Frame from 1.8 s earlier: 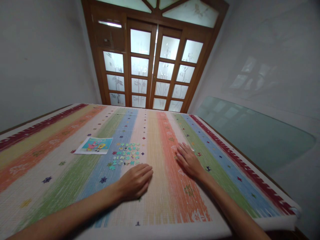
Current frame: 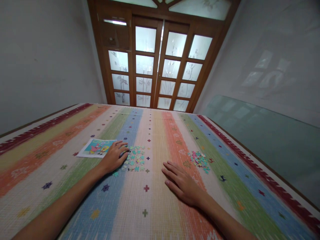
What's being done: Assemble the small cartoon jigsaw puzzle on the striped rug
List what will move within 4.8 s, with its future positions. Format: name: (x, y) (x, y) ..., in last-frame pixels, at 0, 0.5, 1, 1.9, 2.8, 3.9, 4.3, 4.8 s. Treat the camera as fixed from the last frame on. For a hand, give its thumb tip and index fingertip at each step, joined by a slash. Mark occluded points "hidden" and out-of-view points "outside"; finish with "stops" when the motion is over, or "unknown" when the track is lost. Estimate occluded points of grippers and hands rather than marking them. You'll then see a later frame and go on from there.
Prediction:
small teal and white jigsaw piece: hidden hidden (129, 150) (154, 182) (165, 178) (166, 179) (164, 179) (160, 182)
small pale green jigsaw piece: hidden hidden hidden hidden (124, 167) (128, 175) (143, 186) (151, 184)
left hand: (126, 153)/(128, 152) (124, 151)/(125, 152) (129, 152)/(128, 153) (152, 178)/(153, 176) (121, 169)/(123, 168) (125, 175)/(124, 177) (140, 183)/(142, 189) (144, 189)/(149, 191)
right hand: (166, 183)/(160, 171) (167, 183)/(160, 171) (167, 182)/(160, 171) (157, 185)/(154, 176) (165, 180)/(166, 179) (168, 182)/(166, 181) (168, 183)/(165, 182) (163, 184)/(162, 185)

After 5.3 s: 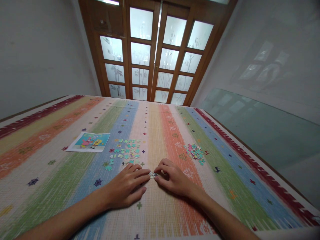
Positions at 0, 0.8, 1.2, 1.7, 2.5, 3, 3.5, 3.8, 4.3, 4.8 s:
left hand: (143, 188)/(152, 181) (144, 188)/(155, 180) (144, 188)/(154, 180) (132, 162)/(136, 159) (124, 152)/(127, 151) (119, 147)/(122, 143) (115, 145)/(117, 143) (118, 147)/(117, 146) stops

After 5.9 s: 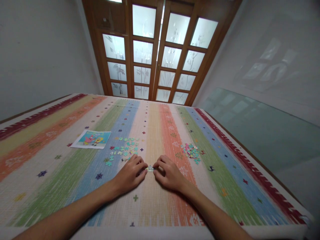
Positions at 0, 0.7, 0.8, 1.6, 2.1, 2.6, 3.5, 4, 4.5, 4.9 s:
small pastel jigsaw edge piece: hidden hidden hidden hidden (130, 152) (132, 152) (144, 170) stops
left hand: (146, 170)/(148, 170) (147, 171)/(146, 174) (148, 171)/(146, 174) (135, 155)/(136, 155) (131, 153)/(129, 155) (132, 153)/(131, 154) (143, 171)/(146, 172) (143, 172)/(146, 172) (143, 174)/(147, 173) (144, 175)/(144, 178)

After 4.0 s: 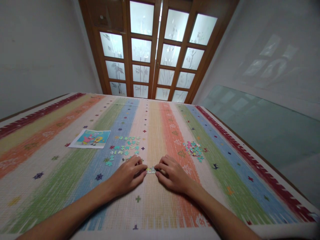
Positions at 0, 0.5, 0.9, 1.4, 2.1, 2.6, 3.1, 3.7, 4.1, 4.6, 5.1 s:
small multicolored jigsaw piece: hidden hidden hidden hidden (126, 159) (151, 171) (157, 172) stops
left hand: (145, 172)/(148, 172) (145, 173)/(149, 172) (146, 174)/(147, 178) (139, 170)/(143, 171) (124, 163)/(125, 164) (147, 172)/(144, 173) (148, 171)/(149, 173) (145, 172)/(147, 172) stops
right hand: (157, 172)/(155, 172) (158, 172)/(156, 172) (158, 172)/(156, 173) (158, 172)/(156, 173) (160, 173)/(157, 172) (154, 180)/(151, 172) (158, 176)/(157, 173) (162, 173)/(162, 172) (162, 172)/(161, 172) (162, 173)/(159, 172) (161, 174)/(159, 174)

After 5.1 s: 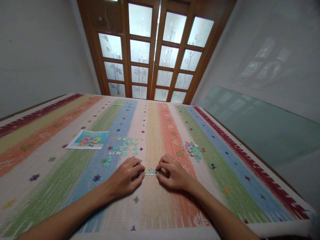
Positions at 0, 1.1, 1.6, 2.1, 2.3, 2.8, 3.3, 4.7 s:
left hand: (143, 173)/(144, 175) (132, 162)/(133, 163) (134, 164)/(133, 165) (133, 166)/(136, 164) (133, 166)/(133, 167) (134, 166)/(136, 165) (136, 168)/(134, 169) (143, 174)/(143, 176)
right hand: (159, 174)/(157, 174) (159, 174)/(157, 175) (159, 175)/(157, 174) (159, 176)/(157, 174) (159, 175)/(157, 174) (161, 173)/(158, 173) (158, 170)/(155, 173) (159, 157)/(157, 158)

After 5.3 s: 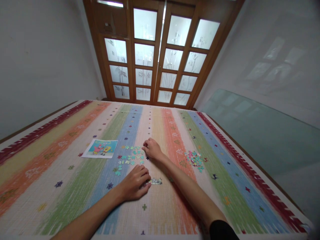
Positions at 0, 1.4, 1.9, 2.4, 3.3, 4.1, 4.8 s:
small turquoise jigsaw edge piece: (143, 147) (162, 178) (164, 180) stops
small turquoise jigsaw piece: hidden (143, 152) (143, 152) (143, 152) (143, 152) (142, 152) (166, 171)
left hand: (150, 183)/(150, 184) (152, 188)/(157, 188) stops
right hand: (142, 148)/(143, 148) (163, 180)/(160, 176) (163, 180)/(162, 182) (167, 184)/(165, 183) (165, 183)/(162, 184) (145, 153)/(141, 152) (166, 172)/(166, 171)

